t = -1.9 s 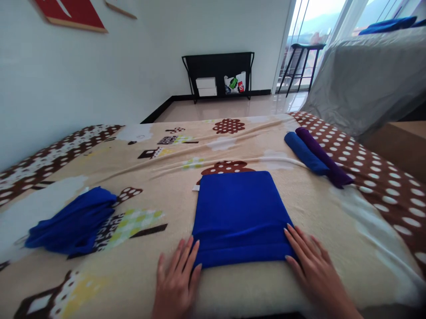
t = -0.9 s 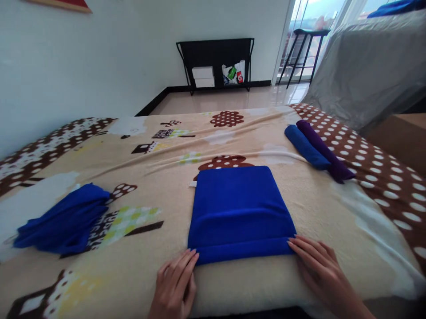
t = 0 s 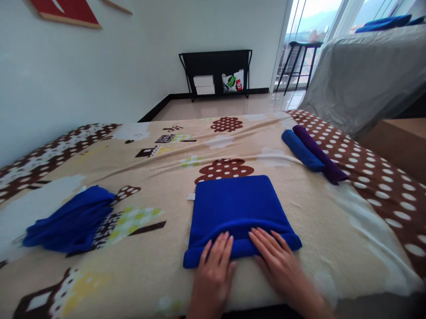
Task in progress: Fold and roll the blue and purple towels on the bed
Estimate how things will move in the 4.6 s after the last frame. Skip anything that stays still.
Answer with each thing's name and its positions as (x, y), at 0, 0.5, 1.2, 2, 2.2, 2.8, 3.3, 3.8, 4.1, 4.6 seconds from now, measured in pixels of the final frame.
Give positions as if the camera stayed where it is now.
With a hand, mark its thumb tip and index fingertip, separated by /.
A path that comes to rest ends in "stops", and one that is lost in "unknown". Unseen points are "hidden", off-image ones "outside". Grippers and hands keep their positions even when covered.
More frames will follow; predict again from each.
left hand: (228, 261)/(232, 242) (226, 251)/(230, 228) (193, 256)/(203, 245) (212, 250)/(216, 231) (207, 252)/(215, 231) (192, 253)/(202, 235) (190, 250)/(201, 238) (224, 253)/(234, 237) (202, 251)/(206, 231) (202, 235)/(202, 218)
right hand: (263, 255)/(253, 237) (251, 247)/(247, 226) (293, 241)/(282, 233) (269, 242)/(264, 222) (273, 239)/(266, 220) (290, 240)/(284, 221) (290, 238)/(278, 228) (256, 245)/(245, 233) (276, 238)/(274, 219) (271, 225)/(271, 207)

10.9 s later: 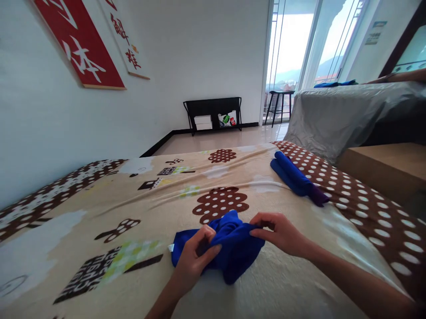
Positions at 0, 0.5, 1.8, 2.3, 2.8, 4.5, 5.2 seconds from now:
blue towel: (225, 245) (242, 277) (242, 253) (236, 229) (230, 207) (227, 255) (222, 246)
left hand: (220, 245)/(211, 249) (222, 299)/(234, 271) (135, 277)/(138, 272) unknown
right hand: (249, 233)/(251, 233) (262, 276)/(255, 273) (320, 209)/(321, 203) unknown

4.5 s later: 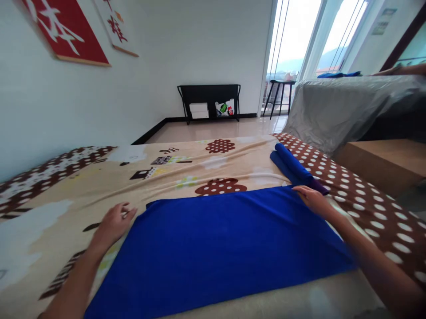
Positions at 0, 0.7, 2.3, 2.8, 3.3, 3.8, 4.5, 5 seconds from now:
blue towel: (225, 245) (220, 237) stops
left hand: (141, 205)/(135, 203) (139, 197)/(136, 200) (143, 225)/(141, 210) unknown
right hand: (302, 195)/(295, 192) (285, 183)/(284, 182) (279, 200)/(276, 187) unknown

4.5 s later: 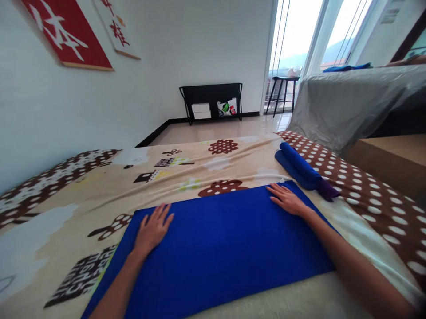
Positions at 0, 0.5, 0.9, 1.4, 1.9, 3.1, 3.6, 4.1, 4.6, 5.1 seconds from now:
blue towel: (220, 245) (220, 245) (220, 245) (220, 245) (220, 245) (220, 245) (220, 245) (220, 245) (228, 238) (235, 184)
left hand: (171, 217)/(170, 205) (150, 222)/(146, 211) unknown
right hand: (271, 199)/(265, 188) (284, 192)/(284, 182) unknown

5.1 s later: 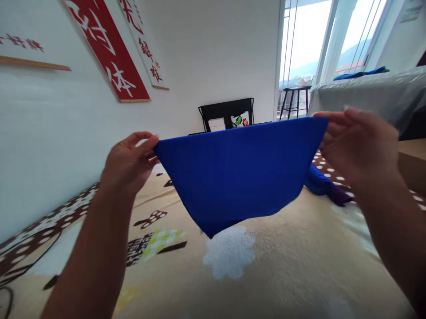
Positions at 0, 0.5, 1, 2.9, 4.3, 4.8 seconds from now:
blue towel: (236, 175) (233, 188) (244, 214) (249, 242) stops
left hand: (161, 138)/(153, 139) (181, 144)/(177, 144) (194, 248)/(194, 246) unknown
right hand: (338, 116)/(309, 116) (276, 128)/(275, 128) (303, 226)/(301, 219) (303, 269)/(297, 258) (253, 220)/(247, 208) (262, 197)/(262, 188)

